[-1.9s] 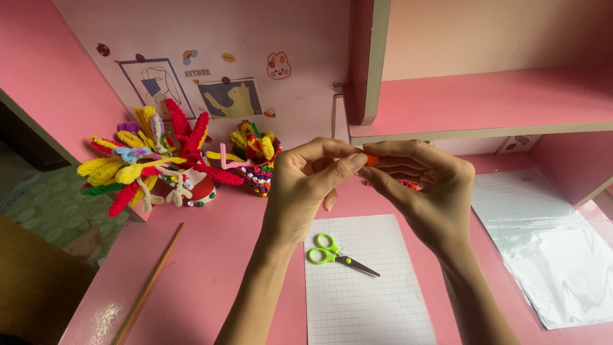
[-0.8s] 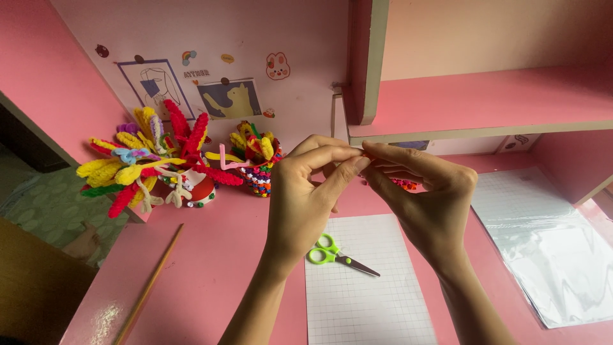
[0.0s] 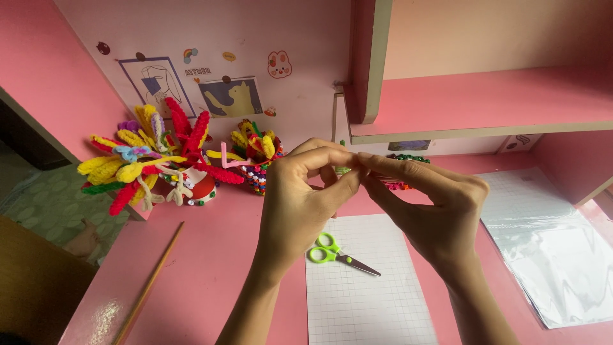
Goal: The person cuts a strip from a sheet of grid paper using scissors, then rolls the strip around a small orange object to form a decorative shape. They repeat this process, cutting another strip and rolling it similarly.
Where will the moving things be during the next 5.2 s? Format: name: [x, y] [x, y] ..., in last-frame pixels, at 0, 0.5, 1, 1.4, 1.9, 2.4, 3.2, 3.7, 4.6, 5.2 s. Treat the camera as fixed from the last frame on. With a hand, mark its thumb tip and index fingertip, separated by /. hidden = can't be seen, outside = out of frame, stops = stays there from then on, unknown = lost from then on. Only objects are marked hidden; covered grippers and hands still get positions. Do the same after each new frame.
small orange paper star: [375, 163] [381, 162] [385, 163] [388, 166] [386, 154] [387, 155] [386, 156] [386, 149] [387, 155] [386, 149]
left hand: [362, 172]/[367, 167] [370, 162]/[370, 159] [373, 160]/[372, 165] [373, 164]/[372, 172] [372, 156]/[373, 164] [372, 156]/[377, 156] [373, 162]/[372, 165] [373, 157]/[377, 154] [372, 162]/[374, 163] [369, 155]/[372, 154]
right hand: [369, 168]/[369, 156] [370, 177]/[381, 155] [373, 177]/[382, 158] [375, 181]/[381, 160] [389, 167]/[383, 150] [387, 168]/[382, 143] [389, 167]/[384, 151] [393, 158]/[386, 144] [393, 164]/[382, 146] [392, 157]/[381, 139]

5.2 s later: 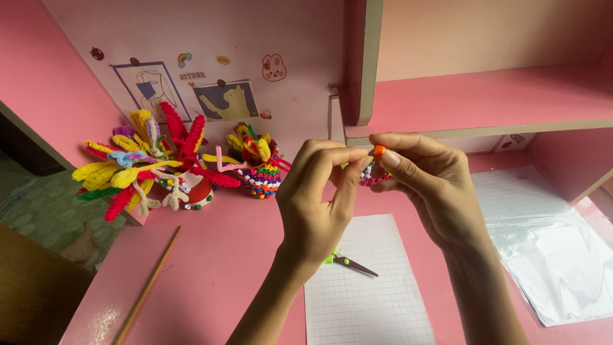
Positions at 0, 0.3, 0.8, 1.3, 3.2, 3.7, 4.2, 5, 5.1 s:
right hand: [384, 158]/[373, 140] [382, 161]/[373, 145] [385, 165]/[374, 146] [383, 161]/[377, 143] [438, 158]/[439, 154] [420, 155]/[415, 155] [375, 188]/[371, 183] [373, 250]/[392, 222] [373, 252]/[389, 220]

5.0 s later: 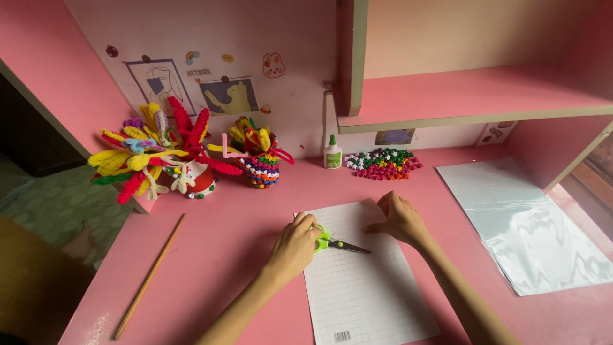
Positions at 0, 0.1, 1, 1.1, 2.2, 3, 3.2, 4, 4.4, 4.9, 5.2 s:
green-handled scissors: [331, 243] [332, 245] [290, 219] [290, 225] [299, 227] [297, 229] [296, 230] [302, 231] stops
sheet of white grid paper: [363, 270] [366, 268] [393, 256] [390, 257] [386, 260] stops
left hand: [312, 240]/[317, 239] [313, 240]/[316, 239] [281, 235]/[279, 224] [279, 242]/[273, 240] [288, 246]/[278, 247] [285, 247]/[277, 252] [285, 244]/[273, 255] [285, 251]/[279, 248] [290, 250]/[283, 248] stops
right hand: [365, 231]/[382, 206] [365, 232]/[379, 204] [393, 202]/[398, 210] [389, 201]/[394, 207] [384, 203]/[390, 211] [385, 202]/[391, 210] [385, 202]/[390, 209] [383, 205]/[392, 212] [379, 205]/[387, 212] stops

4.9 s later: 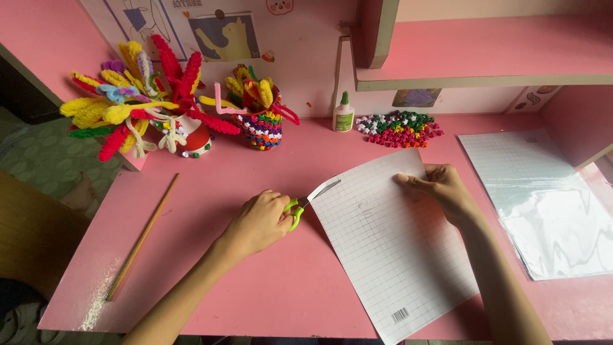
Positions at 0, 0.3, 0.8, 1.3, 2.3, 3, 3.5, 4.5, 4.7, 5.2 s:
green-handled scissors: [304, 204] [303, 204] [307, 205] [313, 203] [310, 207] [319, 202] [316, 206] [322, 206] stops
sheet of white grid paper: [395, 239] [395, 238] [388, 237] [385, 243] [385, 244] [377, 250] [377, 251] [375, 256] [372, 259] [371, 259]
left hand: [290, 219]/[282, 222] [287, 218]/[279, 222] [290, 222]/[282, 223] [299, 222]/[286, 225] [294, 217]/[282, 224] [302, 224]/[290, 228] [301, 221]/[287, 226] [302, 225]/[291, 229] stops
right hand: [397, 179]/[403, 187] [394, 178]/[401, 187] [393, 180]/[398, 188] [387, 186]/[393, 194] [389, 184]/[393, 192] [377, 192]/[380, 202] [375, 192]/[378, 201] [368, 195]/[371, 199] [360, 197]/[362, 202] [360, 197]/[364, 203]

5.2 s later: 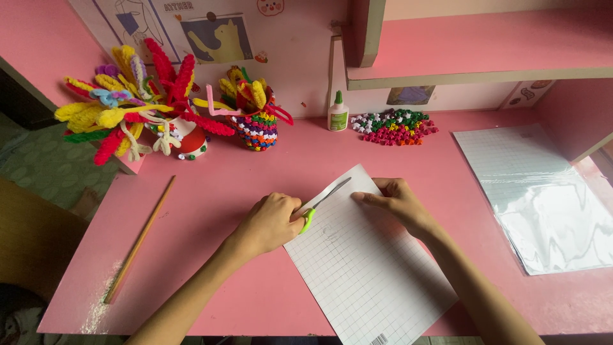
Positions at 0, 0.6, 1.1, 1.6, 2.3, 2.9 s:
green-handled scissors: [316, 204] [315, 204] [322, 203] [322, 203] [325, 200] [339, 224]
left hand: [299, 223]/[286, 228] [298, 221]/[287, 229] [306, 224]/[296, 230] [307, 221]/[293, 229] [310, 214]/[293, 224] [331, 217]/[323, 221]
right hand: [354, 196]/[358, 201] [356, 191]/[360, 198] [354, 197]/[360, 203] [354, 198]/[358, 205] [369, 184]/[374, 183] [346, 211]/[349, 207]

